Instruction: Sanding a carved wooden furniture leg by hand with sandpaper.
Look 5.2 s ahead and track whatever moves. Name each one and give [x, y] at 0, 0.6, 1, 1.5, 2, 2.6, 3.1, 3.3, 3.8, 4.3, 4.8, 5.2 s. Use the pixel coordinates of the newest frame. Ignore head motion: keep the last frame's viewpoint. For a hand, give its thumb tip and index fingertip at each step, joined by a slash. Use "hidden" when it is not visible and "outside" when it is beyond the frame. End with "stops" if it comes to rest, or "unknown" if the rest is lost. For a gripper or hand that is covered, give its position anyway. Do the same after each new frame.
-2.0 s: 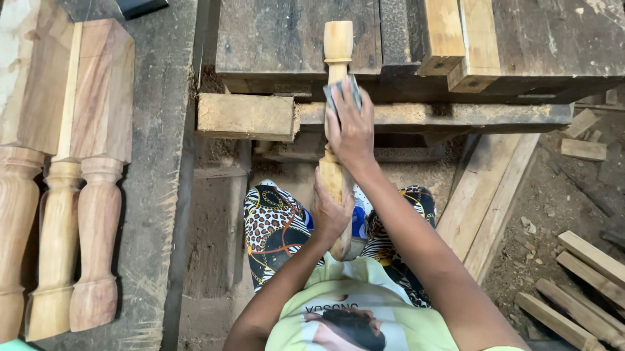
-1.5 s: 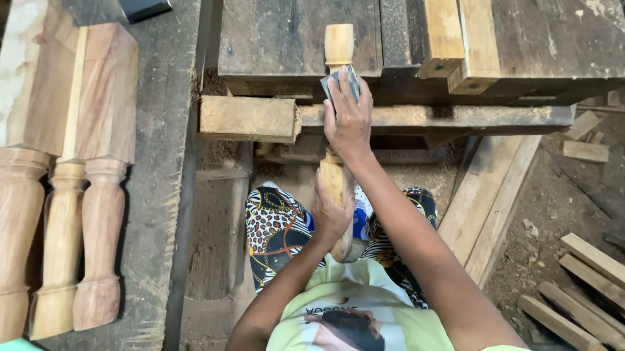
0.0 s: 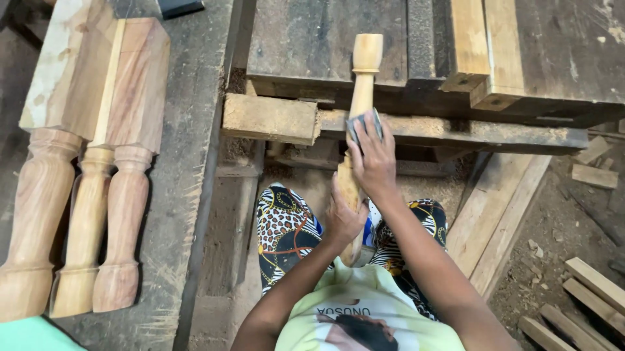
folded grey sandpaper: [364, 126] [363, 139] [368, 101] [367, 99] [365, 129] [373, 129] [373, 151] [375, 126] [374, 144] [374, 130] [377, 96] [372, 118]
right hand: [349, 139]/[355, 121] [346, 151]/[355, 134] [350, 112]/[360, 92] [349, 109]/[358, 89] [348, 139]/[355, 122] [357, 138]/[365, 119] [358, 161]/[366, 142] [361, 136]/[367, 117] [358, 153]/[365, 136] [360, 139]/[365, 122] [362, 109]/[366, 90] [357, 128]/[362, 111]

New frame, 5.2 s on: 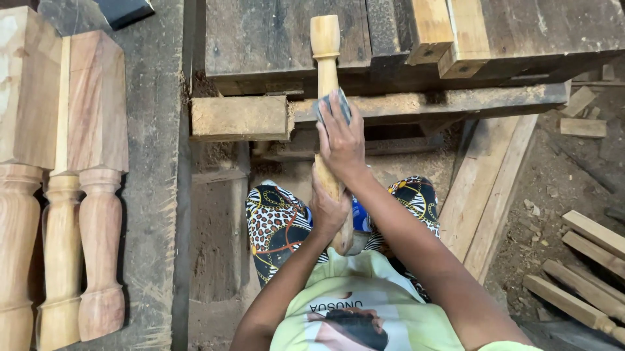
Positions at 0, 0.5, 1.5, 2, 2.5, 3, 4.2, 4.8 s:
folded grey sandpaper: [332, 107] [335, 119] [327, 79] [327, 82] [334, 116] [335, 133] [329, 82] [335, 115]
right hand: [318, 120]/[320, 102] [322, 132]/[324, 114] [317, 94]/[316, 76] [317, 95]/[316, 78] [322, 130]/[321, 111] [324, 146]/[324, 128] [313, 96]/[318, 75] [322, 129]/[322, 111]

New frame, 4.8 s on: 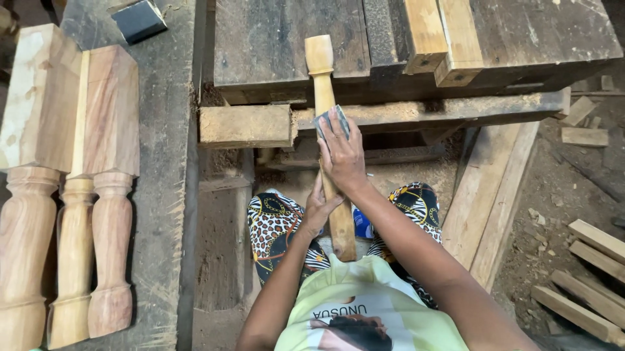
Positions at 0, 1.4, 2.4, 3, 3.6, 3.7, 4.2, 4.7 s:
folded grey sandpaper: [332, 123] [329, 117] [328, 111] [327, 119] [323, 104] [325, 132] [319, 92] [319, 95]
right hand: [319, 136]/[319, 119] [317, 129]/[316, 113] [316, 127]/[315, 107] [316, 133]/[316, 114] [312, 118]/[312, 98] [316, 144]/[315, 126] [308, 107]/[308, 88] [308, 109]/[306, 90]

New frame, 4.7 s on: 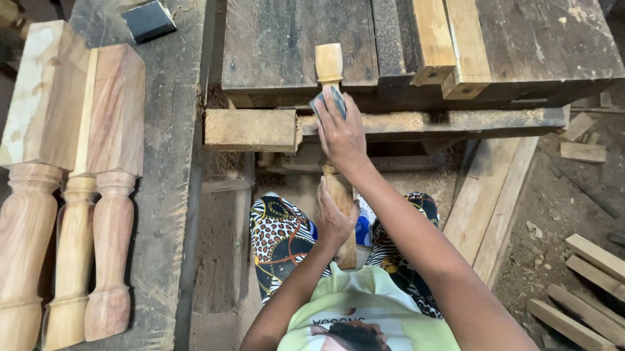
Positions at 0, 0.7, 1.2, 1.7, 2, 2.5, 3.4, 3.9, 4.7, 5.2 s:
folded grey sandpaper: [328, 103] [333, 99] [333, 122] [339, 145] [333, 106] [341, 134] [343, 119] [340, 103] [341, 118] [339, 103]
right hand: [317, 116]/[316, 98] [321, 113]/[321, 94] [320, 135]/[319, 117] [327, 158]/[328, 142] [320, 118]/[321, 101] [330, 145]/[332, 129] [329, 129]/[334, 111] [325, 113]/[332, 93] [327, 130]/[331, 111] [324, 115]/[329, 96]

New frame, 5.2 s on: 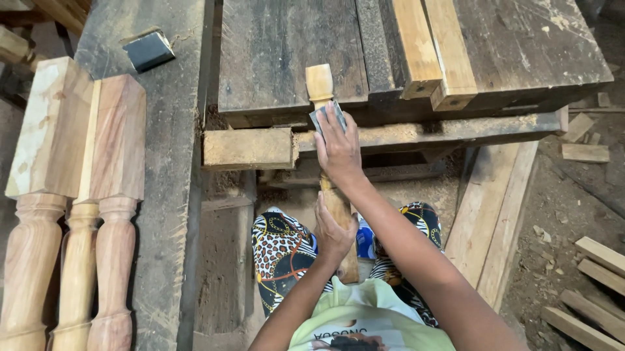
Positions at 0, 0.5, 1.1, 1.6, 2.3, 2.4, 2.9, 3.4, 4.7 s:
folded grey sandpaper: [328, 118] [329, 144] [331, 150] [328, 162] [326, 163] [324, 139] [331, 155] [336, 165] [340, 160]
left hand: [354, 215]/[322, 196] [354, 216]/[323, 194] [357, 215]/[323, 196] [353, 213]/[322, 194] [352, 213]/[321, 194] [353, 214]/[320, 195] [353, 216]/[321, 195] [353, 217]/[322, 195] [348, 229]/[333, 203]
right hand: [315, 130]/[318, 112] [316, 154]/[316, 138] [320, 163]/[318, 147] [319, 175]/[315, 161] [317, 176]/[315, 160] [312, 152]/[310, 135] [319, 167]/[321, 151] [324, 179]/[327, 163] [326, 173]/[329, 157]

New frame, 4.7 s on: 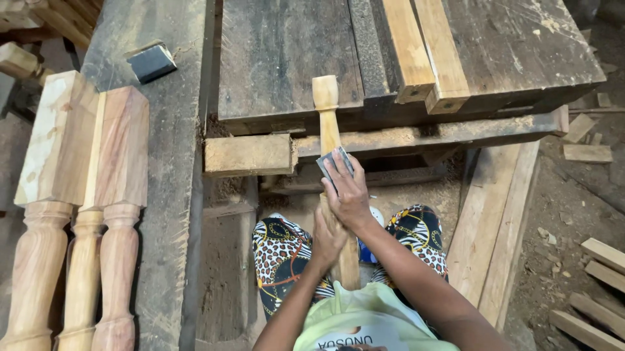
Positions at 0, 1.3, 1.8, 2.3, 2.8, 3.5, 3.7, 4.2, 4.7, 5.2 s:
folded grey sandpaper: [335, 164] [328, 120] [329, 134] [331, 157] [335, 165] [334, 148] [330, 120] [333, 131] [339, 161] [335, 162]
left hand: [345, 231]/[330, 206] [359, 217]/[325, 196] [357, 214]/[327, 197] [355, 212]/[325, 196] [357, 214]/[325, 197] [353, 214]/[326, 197] [357, 218]/[325, 197] [357, 216]/[324, 198] [349, 220]/[324, 196] [355, 217]/[324, 197]
right hand: [321, 176]/[324, 161] [316, 133]/[317, 117] [317, 145]/[317, 129] [319, 168]/[320, 153] [323, 175]/[325, 160] [323, 157]/[326, 142] [316, 130]/[322, 112] [323, 139]/[327, 120] [325, 168]/[331, 152] [322, 172]/[326, 156]

